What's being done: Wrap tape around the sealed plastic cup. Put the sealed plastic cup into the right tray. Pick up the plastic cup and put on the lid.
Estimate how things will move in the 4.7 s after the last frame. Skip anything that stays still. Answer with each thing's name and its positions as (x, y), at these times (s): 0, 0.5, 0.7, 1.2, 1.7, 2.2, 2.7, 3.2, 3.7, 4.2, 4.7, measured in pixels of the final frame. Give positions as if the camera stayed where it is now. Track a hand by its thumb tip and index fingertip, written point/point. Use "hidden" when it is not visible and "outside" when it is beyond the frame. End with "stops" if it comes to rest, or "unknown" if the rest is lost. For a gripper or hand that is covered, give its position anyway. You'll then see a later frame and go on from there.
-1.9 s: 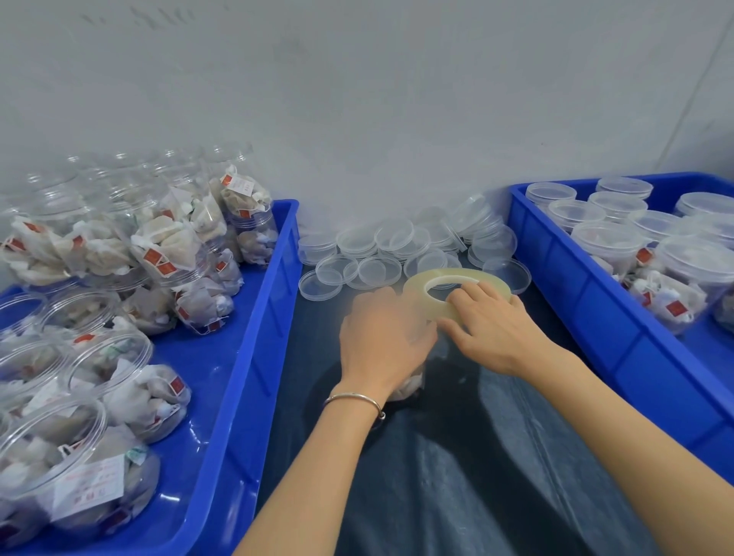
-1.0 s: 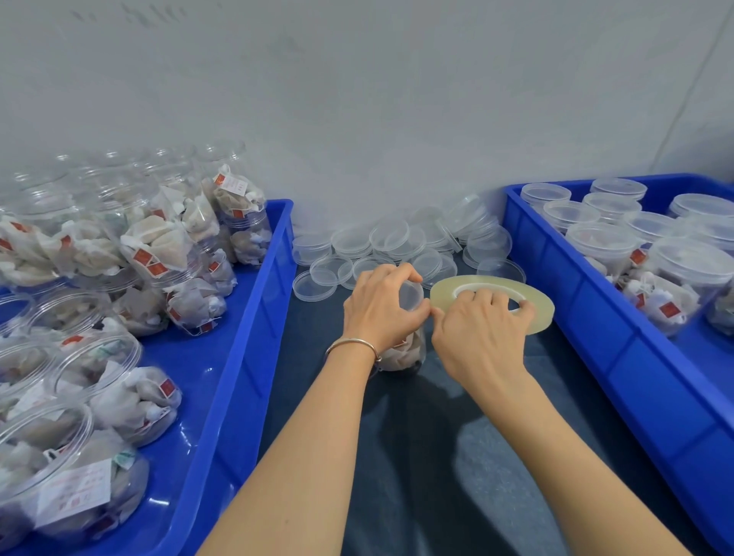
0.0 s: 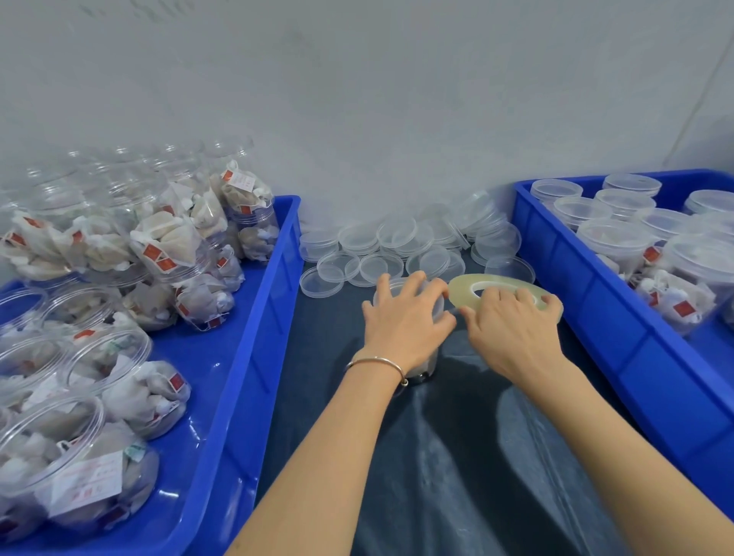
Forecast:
yellowish tape roll: (500, 295) (513, 312) (515, 313) (501, 293) (472, 343) stops
clear plastic cup of tea bags: (413, 332) (413, 329) (413, 326) (382, 318) (464, 293) (689, 258) (657, 285) stops
clear plastic cup of tea bags: (163, 233) (163, 233) (163, 233) (163, 233) (163, 233) (163, 233) (163, 233) (163, 233) (163, 233) (152, 231) (279, 227)
left hand: (445, 307)/(442, 293) (439, 298)/(444, 281) (439, 299)/(446, 281) (414, 290)/(409, 282) (491, 288)/(491, 270) unknown
right hand: (464, 299)/(489, 310) (456, 303)/(485, 320) (458, 299)/(486, 317) (454, 306)/(476, 313) (431, 322)/(442, 275) (668, 261)/(712, 260) (619, 281)/(674, 299) (390, 271)/(383, 254) (204, 320)/(200, 293) (206, 319)/(204, 291) (253, 271)/(302, 235)

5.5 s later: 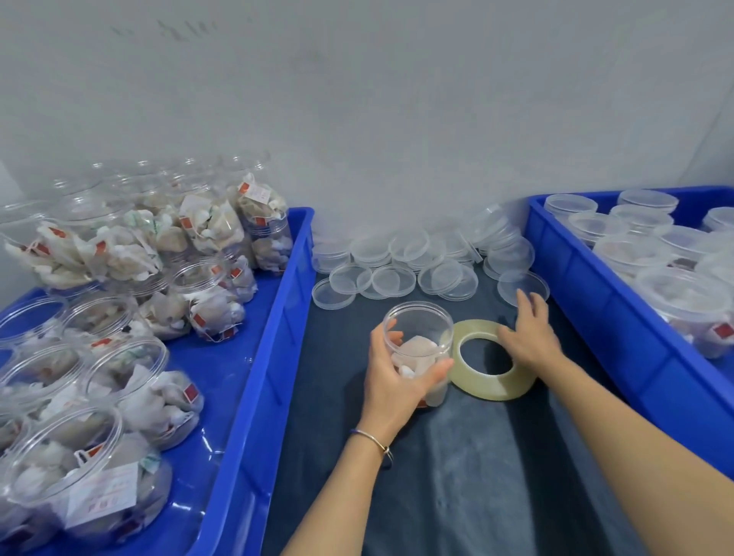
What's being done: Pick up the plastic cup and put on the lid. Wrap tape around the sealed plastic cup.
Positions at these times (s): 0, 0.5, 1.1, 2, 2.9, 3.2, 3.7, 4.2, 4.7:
yellowish tape roll: (489, 359) (489, 359) (489, 359) (489, 359) (489, 359) (489, 359) (510, 366) (519, 356) (507, 354)
clear plastic cup of tea bags: (419, 353) (442, 366) (457, 378) (446, 388) (450, 386) (452, 385) (432, 361) stops
round translucent plastic lid: (523, 288) (529, 315) (462, 345) hidden (442, 357) (451, 355) (428, 331) stops
left hand: (455, 366)/(406, 319) (476, 393)/(430, 332) (489, 401)/(450, 349) (454, 396)/(435, 342) unknown
right hand: (500, 328)/(519, 292) (517, 322)/(540, 314) (462, 319)/(435, 289) (418, 374)/(398, 333) (422, 372)/(412, 360) (442, 333)/(416, 322) (493, 393)/(503, 382) (513, 357)/(513, 374) (511, 366)/(512, 380)

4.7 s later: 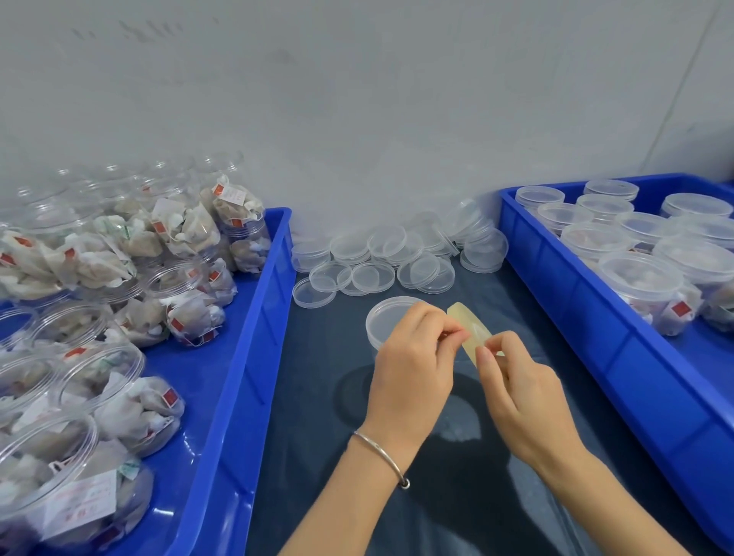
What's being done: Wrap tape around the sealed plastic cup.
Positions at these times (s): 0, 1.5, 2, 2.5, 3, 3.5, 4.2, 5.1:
yellowish tape roll: (477, 339) (503, 337) (493, 339) (487, 340) (481, 341) (514, 327) (489, 276) (437, 280)
clear plastic cup of tea bags: (396, 338) (396, 338) (403, 352) (406, 349) (401, 350) (404, 348) (402, 352) (399, 354)
left hand: (457, 327)/(454, 335) (372, 366)/(370, 374) (374, 357)/(373, 363) (380, 341)/(370, 335) (427, 371)/(398, 315) (434, 370)/(398, 317) (419, 379)/(390, 324) (413, 388)/(392, 325)
right hand: (479, 350)/(482, 364) (453, 347)/(437, 321) (452, 350)/(432, 314) (453, 362)/(440, 332) (446, 349)/(426, 312) (516, 346)/(541, 358) (474, 293)/(497, 296) (425, 293)/(443, 297)

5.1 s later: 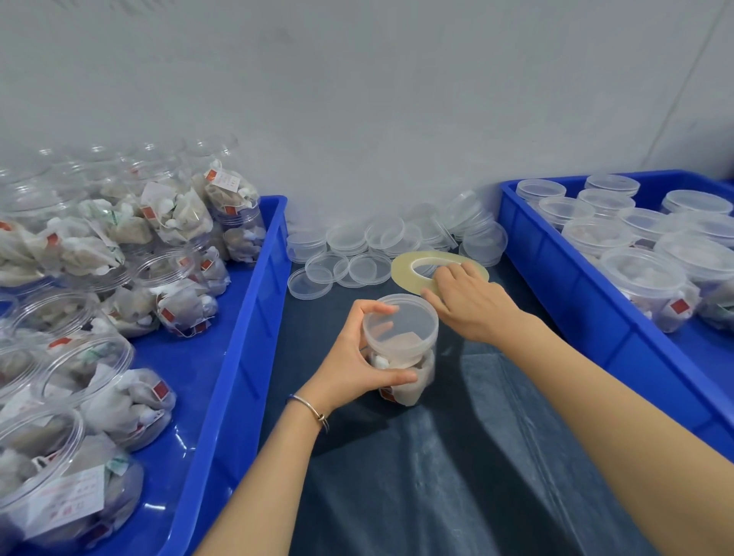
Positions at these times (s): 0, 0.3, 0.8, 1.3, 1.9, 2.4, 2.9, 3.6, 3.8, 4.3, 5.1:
yellowish tape roll: (439, 273) (437, 275) (444, 283) (493, 287) (488, 262) (437, 282) (467, 282) (419, 293) (418, 297) (437, 300) (438, 288)
clear plastic cup of tea bags: (403, 350) (402, 349) (398, 337) (397, 344) (400, 354) (396, 363) (394, 363) (390, 357) (388, 354) (395, 353) (386, 356)
round translucent plastic lid: (400, 322) (399, 321) (396, 314) (393, 317) (396, 328) (394, 338) (392, 335) (386, 328) (385, 327) (392, 326) (382, 328)
left hand: (413, 383)/(391, 319) (408, 375)/(380, 310) (456, 352)/(366, 299) (417, 352)/(386, 297) (412, 369)/(390, 305) (404, 381)/(390, 313) (404, 379)/(388, 312) (388, 368)/(370, 296) (387, 362)/(363, 301) (419, 353)/(388, 305) (395, 364)/(378, 311)
right hand: (425, 286)/(443, 290) (423, 287)/(444, 297) (427, 292)/(449, 302) (483, 309)/(501, 309) (471, 282)/(489, 285) (427, 293)/(438, 295) (460, 294)/(469, 296) (407, 300)/(422, 303) (406, 302)/(422, 306) (426, 302)/(447, 309) (437, 308)/(449, 309)

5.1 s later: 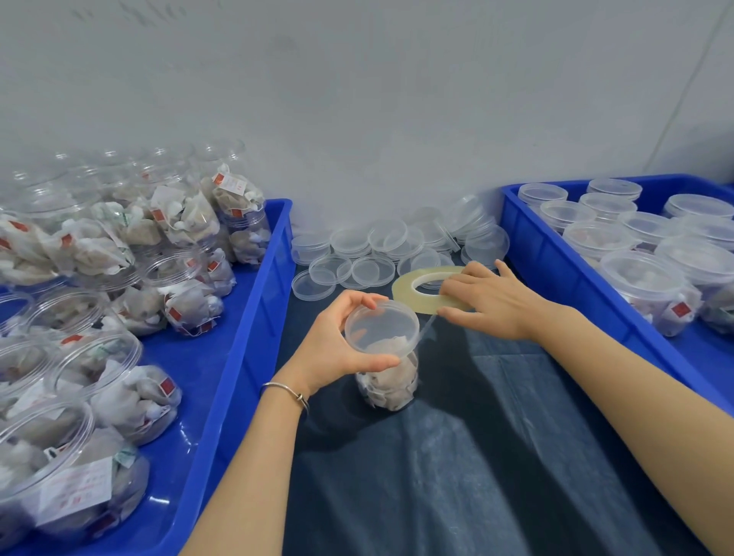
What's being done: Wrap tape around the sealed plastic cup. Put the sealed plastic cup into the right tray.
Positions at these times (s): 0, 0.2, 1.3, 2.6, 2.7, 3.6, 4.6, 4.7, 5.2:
yellowish tape roll: (438, 289) (429, 292) (434, 284) (466, 285) (446, 292) (442, 333) stops
clear plastic cup of tea bags: (385, 355) (384, 356) (377, 350) (381, 336) (356, 315) (514, 270) outside outside (715, 262)
round translucent plastic lid: (382, 328) (381, 328) (370, 319) (376, 295) (339, 279) (503, 258) outside outside (724, 238)
left hand: (394, 363)/(378, 311) (395, 359)/(386, 299) (410, 312)/(397, 300) (400, 293)/(395, 286) (367, 269)/(364, 267) (534, 281)/(550, 220) unknown
right hand: (436, 309)/(449, 311) (424, 307)/(436, 309) (420, 313)/(426, 301) (430, 304)/(443, 300) (406, 302)/(425, 303) (490, 286)/(518, 230) outside outside outside

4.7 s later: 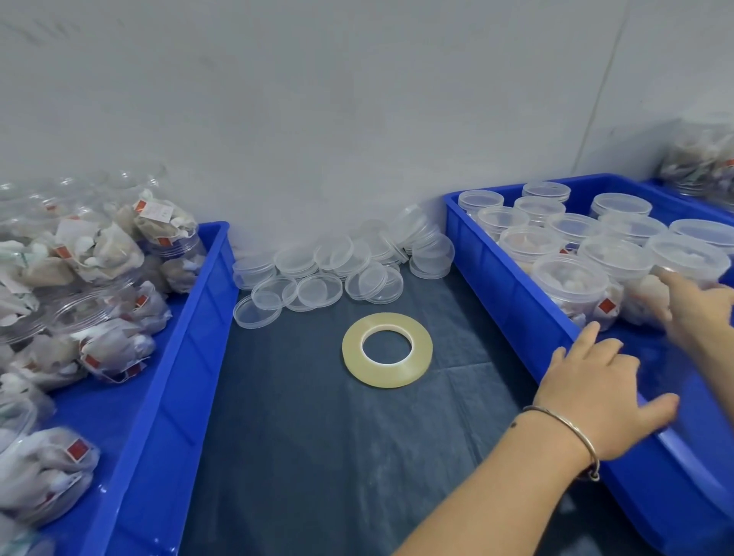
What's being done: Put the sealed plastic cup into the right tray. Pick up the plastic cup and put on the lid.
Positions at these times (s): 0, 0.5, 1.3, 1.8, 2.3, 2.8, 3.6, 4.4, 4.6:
clear plastic cup of tea bags: (672, 282) (633, 260) hidden hidden hidden hidden hidden hidden hidden
round translucent plastic lid: (687, 254) (639, 236) hidden hidden hidden hidden hidden hidden hidden
clear plastic cup of tea bags: (29, 459) (29, 459) (29, 459) (24, 460) (70, 374) (326, 387) (343, 383) (351, 359) (350, 360)
round translucent plastic lid: (375, 281) (375, 281) (375, 281) (375, 281) (375, 281) (375, 281) (382, 281) (400, 300) (387, 276)
right hand: (662, 273)/(708, 294) (647, 241)/(660, 221) (217, 347)/(202, 325) (101, 399)/(115, 353) (129, 383)/(126, 330) (351, 343)/(366, 300) (367, 330)/(382, 297) (385, 317)/(400, 283) (365, 294)/(378, 249)

